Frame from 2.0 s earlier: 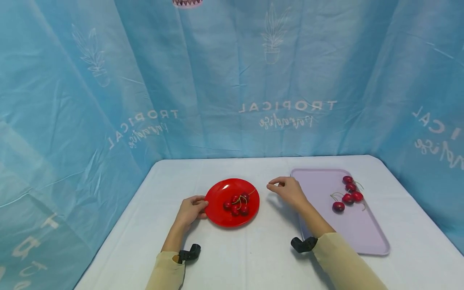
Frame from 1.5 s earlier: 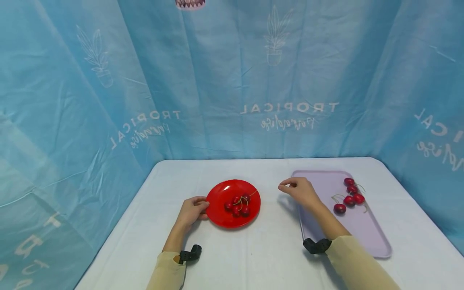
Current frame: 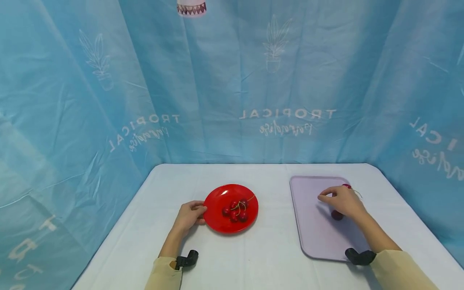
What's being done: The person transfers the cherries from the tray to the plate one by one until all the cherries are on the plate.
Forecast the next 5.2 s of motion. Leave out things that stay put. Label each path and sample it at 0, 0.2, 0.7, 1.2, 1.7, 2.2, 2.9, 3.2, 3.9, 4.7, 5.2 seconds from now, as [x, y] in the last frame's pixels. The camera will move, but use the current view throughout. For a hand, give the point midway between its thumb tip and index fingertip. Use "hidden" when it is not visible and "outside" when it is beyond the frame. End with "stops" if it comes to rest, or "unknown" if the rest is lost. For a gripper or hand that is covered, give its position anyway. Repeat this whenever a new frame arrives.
pair of red cherries: [338, 214] [338, 214] [338, 214] [338, 212] [339, 214] [330, 210] [307, 197] [302, 196] [281, 194] [257, 188] [247, 187]
right hand: [321, 197] [325, 198] [332, 200] [336, 202] [336, 205] [329, 197] [312, 185] [307, 184] [286, 183] [263, 178] [254, 177]

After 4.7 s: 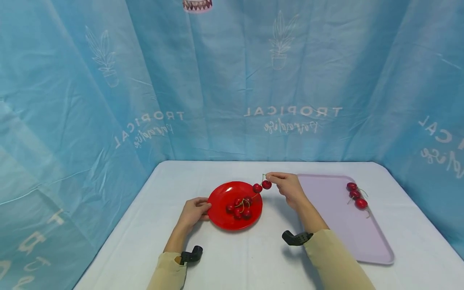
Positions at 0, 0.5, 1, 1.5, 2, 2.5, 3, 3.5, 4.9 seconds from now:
pair of red cherries: [262, 186] [252, 184] [245, 188] [236, 194] stops
right hand: [267, 176] [258, 175] [251, 178] [242, 186] [248, 185] [257, 187] [267, 187] [279, 190] [316, 188]

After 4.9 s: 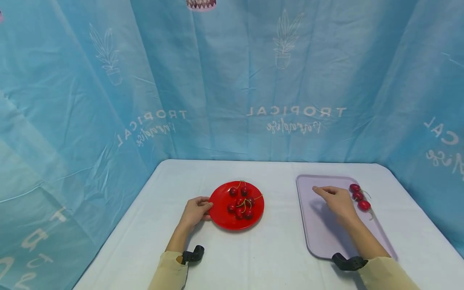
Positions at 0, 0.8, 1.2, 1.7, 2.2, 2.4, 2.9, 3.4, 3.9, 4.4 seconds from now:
dark red cherry: [358, 197] [358, 197] [358, 197] [358, 197] [358, 195] [358, 193] [345, 193] [342, 194] [337, 192] [324, 187]
right hand: [318, 189] [345, 196] [355, 199] [359, 206] [358, 210] [361, 208] [362, 208] [359, 207] [352, 202] [337, 196]

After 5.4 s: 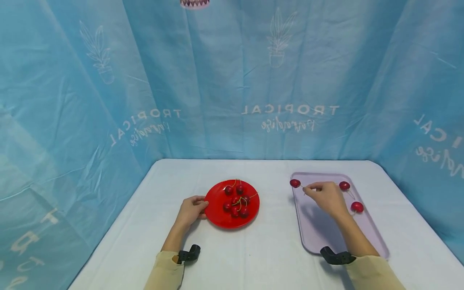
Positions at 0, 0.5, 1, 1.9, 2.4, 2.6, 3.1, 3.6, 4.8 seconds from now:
dark red cherry: [295, 183] [284, 186] [270, 189] [251, 190] [243, 190] [242, 191] [239, 191] stops
right hand: [306, 190] [295, 192] [280, 195] [261, 195] [254, 195] [251, 195] [248, 197] [245, 198] [245, 192]

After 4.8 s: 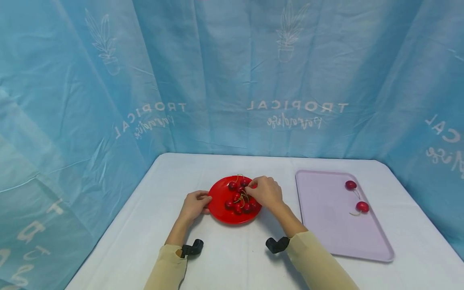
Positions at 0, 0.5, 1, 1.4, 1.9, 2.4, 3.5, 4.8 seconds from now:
right hand: [249, 189] [255, 188] [264, 186] [272, 184] [285, 185] [297, 186] [324, 186] [356, 188]

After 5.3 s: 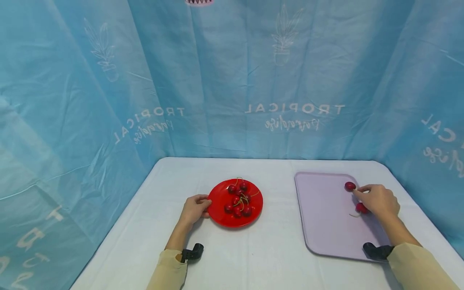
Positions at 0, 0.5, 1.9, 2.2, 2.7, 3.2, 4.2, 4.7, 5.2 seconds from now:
dark red cherry: [350, 186] [350, 187] [352, 187] [349, 187] [339, 183] [324, 181] [294, 185] [281, 190] [264, 195]
right hand: [361, 194] [362, 198] [364, 198] [362, 198] [351, 194] [336, 191] [305, 194] [290, 198] [273, 203]

